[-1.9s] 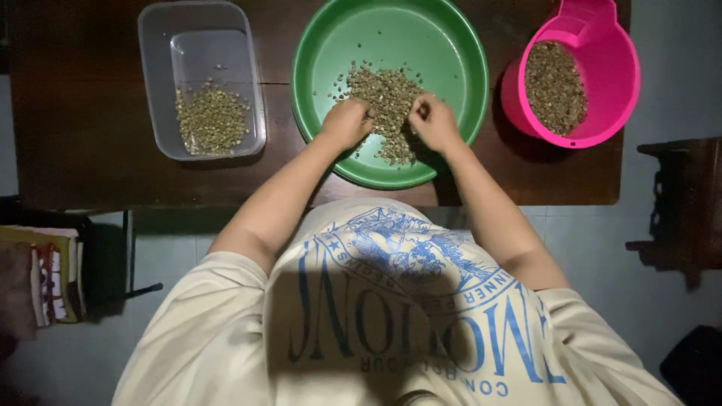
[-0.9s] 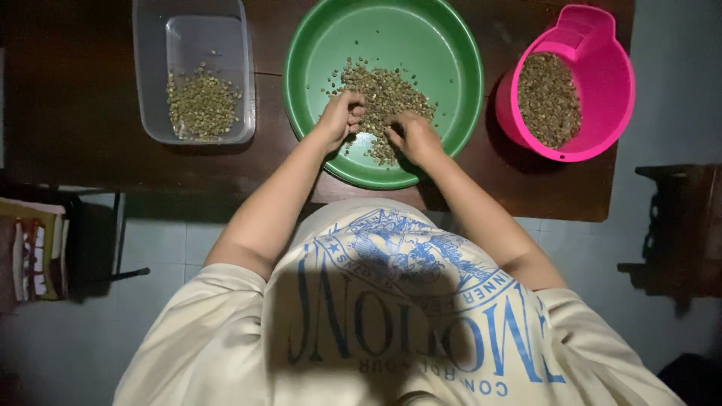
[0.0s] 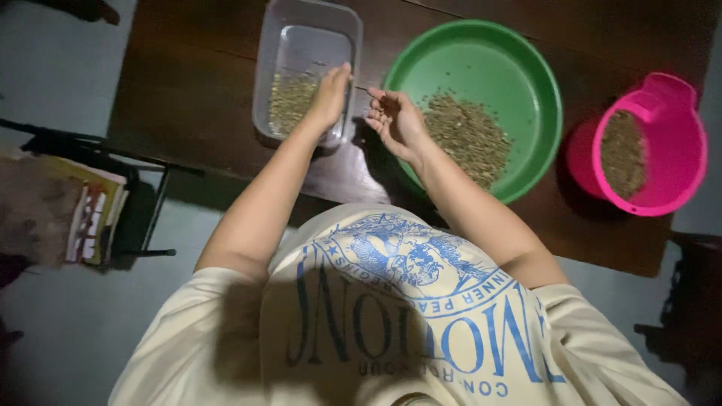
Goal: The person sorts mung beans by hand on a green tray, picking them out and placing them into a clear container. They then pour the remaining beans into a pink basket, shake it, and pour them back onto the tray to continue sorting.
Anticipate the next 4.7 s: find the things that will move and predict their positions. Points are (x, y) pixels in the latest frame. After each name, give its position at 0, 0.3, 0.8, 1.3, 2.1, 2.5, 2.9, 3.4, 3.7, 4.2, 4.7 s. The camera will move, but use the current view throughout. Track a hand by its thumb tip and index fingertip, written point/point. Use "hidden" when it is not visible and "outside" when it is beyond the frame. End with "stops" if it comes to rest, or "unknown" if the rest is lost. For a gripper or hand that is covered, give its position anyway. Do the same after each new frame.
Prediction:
clear rectangular plastic container: (307, 74) (307, 74) (353, 102) (359, 92) (374, 48) stops
left hand: (344, 65)/(350, 77) (353, 94)/(348, 78) (323, 109)/(311, 60) (311, 109)/(307, 56) (339, 88)/(339, 20) (448, 111)/(476, 70) (464, 110)/(475, 83) (482, 146)/(502, 131) (483, 143)/(490, 137) (497, 131)/(505, 123) (508, 137)/(508, 127)
right hand: (390, 93)/(371, 92) (374, 93)/(354, 90) (389, 126)/(410, 79) (385, 124)/(407, 81) (398, 101)/(426, 80) (478, 115)/(489, 98) (509, 143)/(511, 118) (510, 147)/(521, 114) (527, 154)/(525, 136) (540, 134)/(543, 125) (539, 138)/(543, 134)

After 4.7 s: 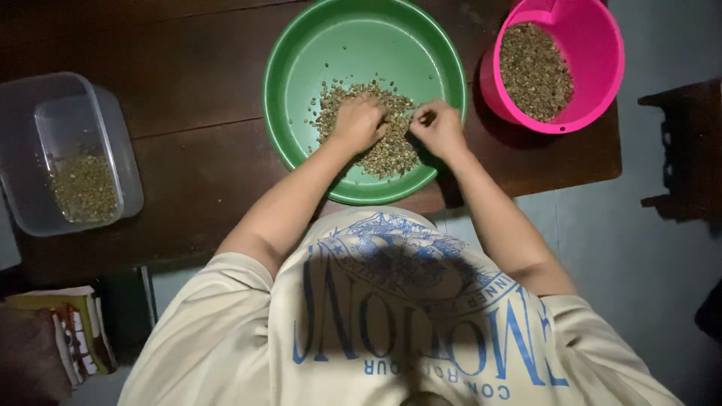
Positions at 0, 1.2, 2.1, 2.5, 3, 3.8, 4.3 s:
left hand: (385, 129)/(382, 119) (367, 92)/(377, 100) (370, 91)/(384, 79) (367, 123)/(367, 112) (373, 125)/(368, 120) (371, 108)/(367, 114) (374, 128)/(370, 118)
right hand: (415, 121)/(418, 115) (411, 117)/(410, 105) (398, 130)/(397, 120) (392, 135)/(395, 126) (412, 108)/(404, 114) (391, 131)/(391, 118) (398, 122)/(397, 117)

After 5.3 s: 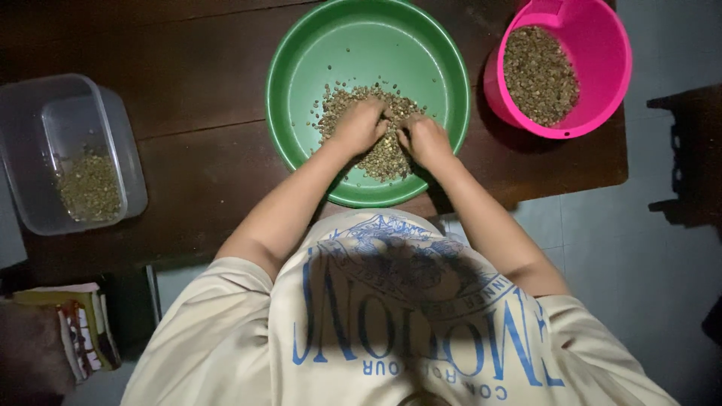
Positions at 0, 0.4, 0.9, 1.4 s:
small handful of mung beans: hidden hidden (376, 106) (300, 121)
left hand: (386, 123)/(385, 114) (383, 118)/(379, 114) (353, 96)/(369, 86) (258, 114)/(285, 92)
right hand: (399, 133)/(400, 128) (420, 113)/(418, 121) (409, 91)/(390, 79) (331, 102)/(309, 87)

